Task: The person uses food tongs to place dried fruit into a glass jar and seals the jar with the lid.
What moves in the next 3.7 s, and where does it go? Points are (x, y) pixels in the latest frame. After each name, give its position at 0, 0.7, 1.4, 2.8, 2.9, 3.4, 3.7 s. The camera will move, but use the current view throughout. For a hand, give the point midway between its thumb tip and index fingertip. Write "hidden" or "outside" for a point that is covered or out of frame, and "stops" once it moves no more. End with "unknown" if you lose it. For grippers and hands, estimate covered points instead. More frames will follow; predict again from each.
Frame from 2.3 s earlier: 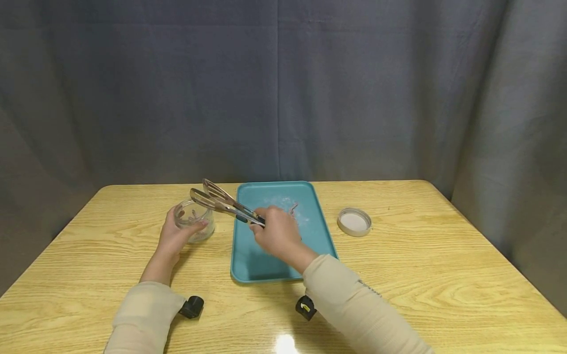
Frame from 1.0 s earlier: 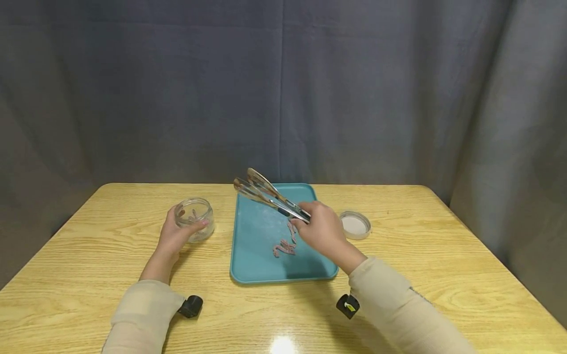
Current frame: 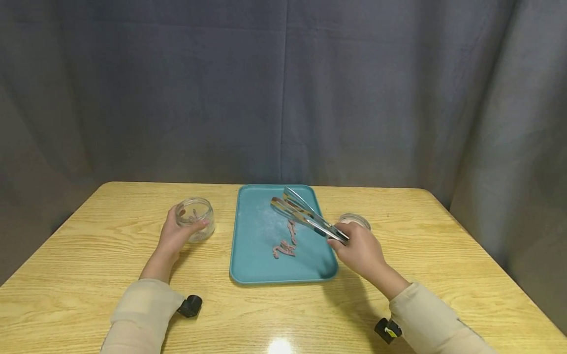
metal food tongs: hidden (317, 236) (318, 248) (319, 252) (319, 252) (324, 237) hidden
pink dried fruit strip: (287, 246) (287, 246) (287, 246) (289, 245) (289, 244) (293, 228) hidden

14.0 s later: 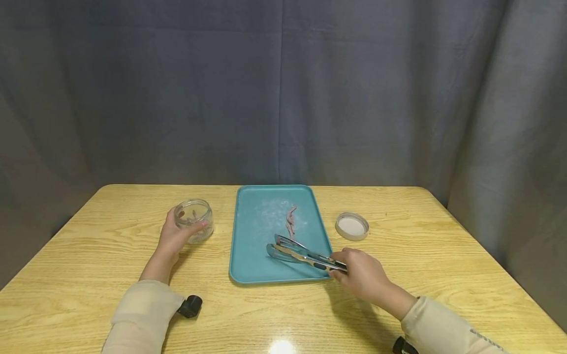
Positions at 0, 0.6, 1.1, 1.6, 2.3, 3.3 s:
metal food tongs: (308, 257) (311, 258) (310, 260) (315, 251) (316, 216) (275, 183)
curved pink dried fruit strip: (280, 251) (281, 250) (282, 252) (287, 242) (286, 204) (249, 173)
right hand: (327, 261) (329, 267) (330, 270) (333, 259) (334, 228) (297, 195)

